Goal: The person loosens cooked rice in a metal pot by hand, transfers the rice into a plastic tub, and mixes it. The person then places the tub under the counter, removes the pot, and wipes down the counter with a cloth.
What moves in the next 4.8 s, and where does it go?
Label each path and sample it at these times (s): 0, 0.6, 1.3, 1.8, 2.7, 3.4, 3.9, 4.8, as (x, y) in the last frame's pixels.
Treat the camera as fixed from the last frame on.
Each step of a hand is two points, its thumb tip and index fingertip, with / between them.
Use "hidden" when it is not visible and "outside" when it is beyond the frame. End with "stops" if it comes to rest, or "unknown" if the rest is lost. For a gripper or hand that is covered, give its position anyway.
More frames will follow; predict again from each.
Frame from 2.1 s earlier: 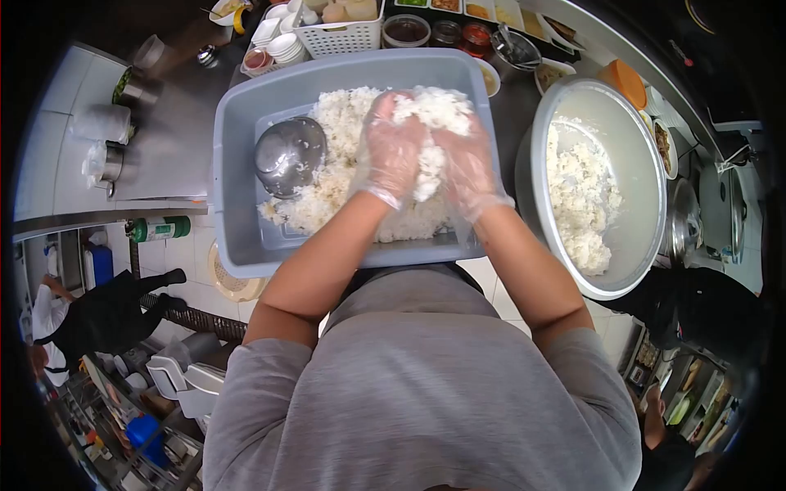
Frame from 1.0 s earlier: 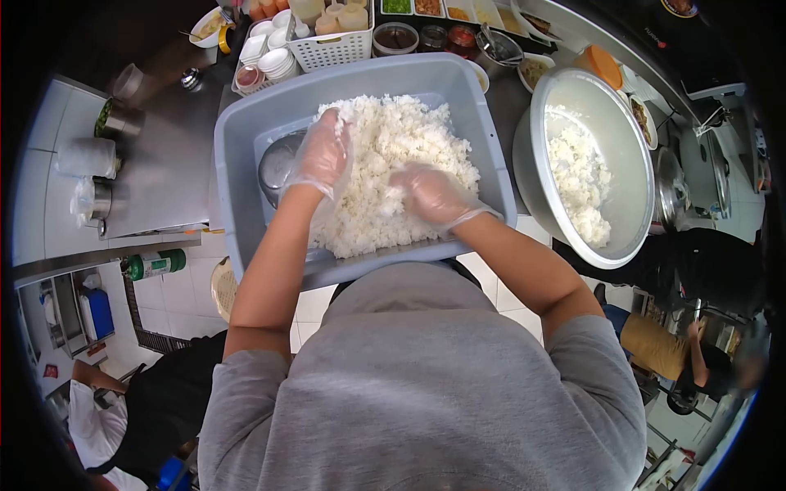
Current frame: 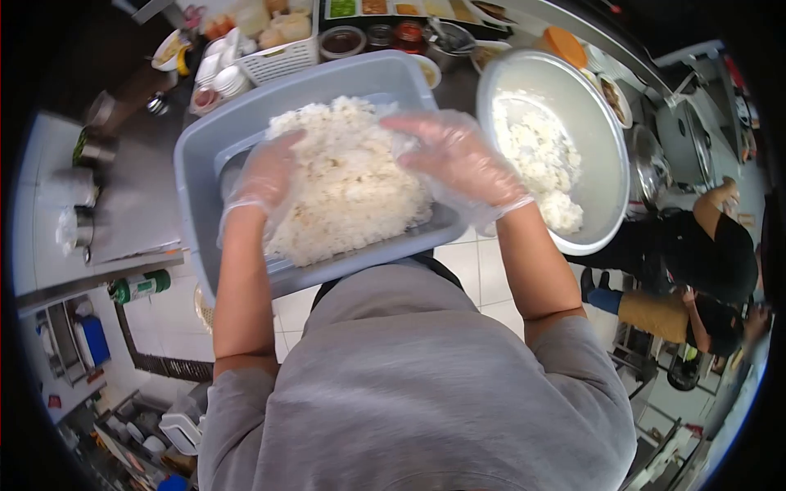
left hand: (289, 160)/(300, 133) (514, 140)/(524, 121) (537, 141)/(536, 119) (579, 121)/(554, 91) (317, 132)/(307, 123) (300, 160)/(300, 155) (326, 220)/(340, 206) (314, 167)/(302, 124)
right hand: (408, 161)/(389, 126) (546, 115)/(546, 123) (482, 145)/(459, 144) (589, 107)/(560, 98) (333, 127)/(343, 105) (359, 166)/(352, 155) (383, 201)/(357, 180) (375, 188)/(359, 139)

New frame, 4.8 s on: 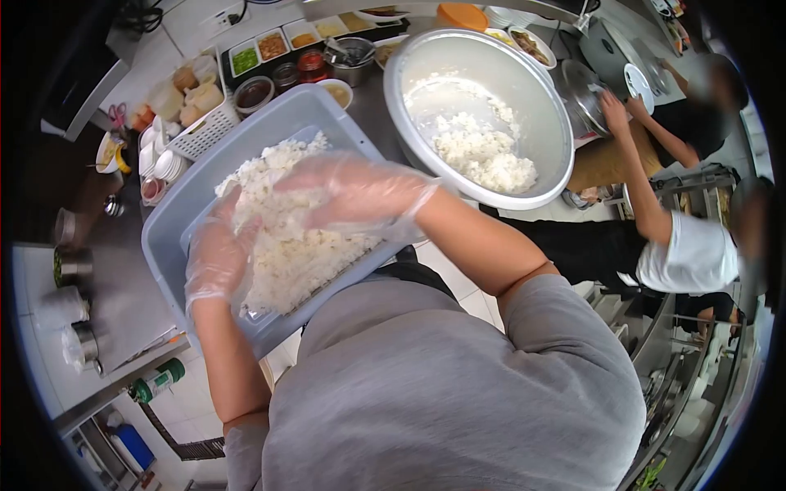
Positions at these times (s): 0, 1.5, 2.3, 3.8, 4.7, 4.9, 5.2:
left hand: (257, 222)/(234, 188) (465, 153)/(469, 126) (483, 50)/(468, 52) (230, 191)/(221, 184) (484, 174)/(477, 167) (481, 170)/(481, 158) (486, 163)/(482, 133)
right hand: (311, 222)/(283, 184) (421, 148)/(402, 150) (514, 70)/(499, 57) (298, 214)/(273, 189) (480, 138)/(476, 153) (459, 155)/(450, 165) (453, 151)/(440, 166)

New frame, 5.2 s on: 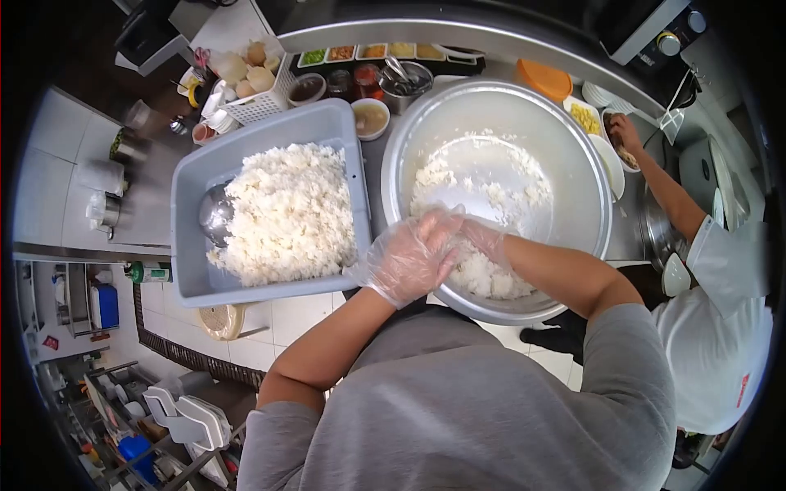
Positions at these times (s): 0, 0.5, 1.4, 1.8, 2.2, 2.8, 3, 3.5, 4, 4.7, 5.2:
left hand: (452, 252)/(459, 218) (529, 208)/(495, 149) (267, 184)/(258, 172) (243, 178)/(238, 168) (233, 176)/(238, 167) (291, 253)/(307, 240) (310, 262)/(320, 254) (248, 180)/(256, 165) (243, 173)/(255, 158) (265, 276)/(279, 274) (278, 212)/(285, 197)
right hand: (437, 222)/(432, 230) (520, 169)/(476, 160) (267, 179)/(279, 150) (274, 181)/(292, 158) (269, 237)/(267, 234) (271, 156)/(295, 136) (268, 150)/(289, 135) (284, 254)/(292, 216) (272, 221)/(278, 203) (265, 211)/(259, 181) (246, 234)/(245, 212)

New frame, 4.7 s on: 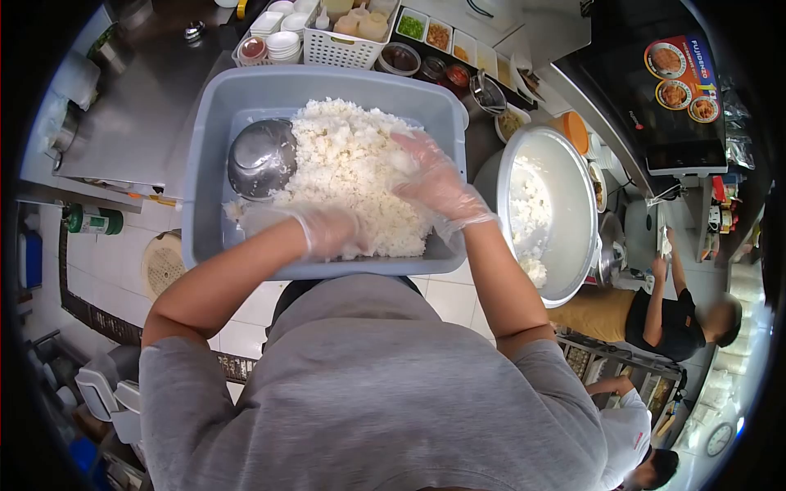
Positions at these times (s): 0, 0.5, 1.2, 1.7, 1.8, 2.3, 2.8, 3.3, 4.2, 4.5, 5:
blue-grey plastic tub: (325, 173) (325, 173) (325, 173) (325, 173) (325, 173) (325, 173) (325, 173) (325, 173) (325, 173) (320, 175) (298, 175)
cooked white rice: (354, 176) (357, 176) (364, 186) (369, 183) (369, 183) (369, 183) (369, 183) (369, 183) (392, 183) (347, 187) (347, 187)
left hand: (340, 248)/(357, 247) (383, 180)/(391, 166) (381, 157)/(375, 140) (479, 167)/(454, 164) (523, 190)/(501, 187) (537, 209)/(526, 206) (533, 206)/(523, 203) (537, 195)/(529, 194) (334, 141)/(333, 152) (214, 160)/(213, 170) (171, 149)/(173, 159)
right hand: (400, 179)/(400, 144) (383, 200)/(384, 174) (427, 182)/(423, 165) (566, 203)/(568, 195) (555, 206)/(557, 198) (539, 195)/(539, 188) (487, 225)/(478, 219) (508, 209)/(490, 210) (493, 148)/(475, 136) (426, 173)/(421, 154) (443, 151)/(441, 142)

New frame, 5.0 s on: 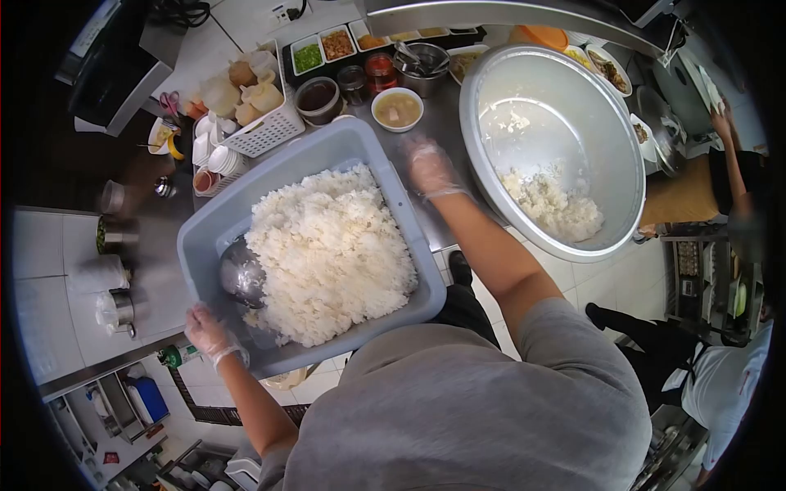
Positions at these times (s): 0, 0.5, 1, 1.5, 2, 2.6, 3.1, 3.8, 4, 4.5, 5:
left hand: (193, 304)/(201, 307) (204, 331)/(212, 329) (198, 332)/(205, 333) (199, 325)/(205, 326) (197, 330)/(201, 332) (183, 329)/(190, 331) (539, 179)/(531, 180) (530, 176)/(521, 176) (553, 169)/(540, 152) (362, 211)/(347, 180) (266, 234)/(275, 229)
right hand: (411, 153)/(404, 144) (404, 142)/(404, 145) (408, 151)/(406, 155) (384, 159)/(377, 164) (402, 141)/(396, 127) (578, 150)/(579, 142) (543, 116)/(543, 120) (509, 200)/(500, 208) (540, 146)/(525, 151) (374, 207)/(363, 172) (300, 219)/(314, 184)

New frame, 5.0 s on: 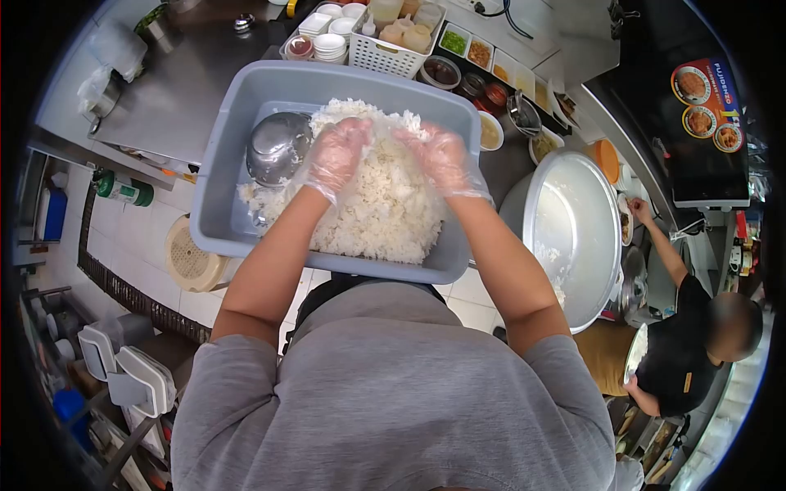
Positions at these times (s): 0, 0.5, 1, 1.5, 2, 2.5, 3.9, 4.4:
cooked white rice: (375, 182) (371, 182) (369, 183) (369, 183) (369, 183) (369, 183) (380, 158) (360, 171)
left hand: (365, 125)/(364, 129) (360, 130)/(363, 114) (374, 147)/(373, 105) (544, 230)/(554, 212) (550, 299)/(565, 268) (575, 257)/(574, 237) (435, 136)/(419, 109) (347, 122)/(362, 99)
right hand: (398, 139)/(419, 126) (408, 202)/(398, 184) (409, 181)/(408, 139) (585, 242)/(589, 230) (546, 277)/(535, 277) (557, 231)/(528, 230) (465, 130)/(461, 112) (398, 147)/(411, 128)

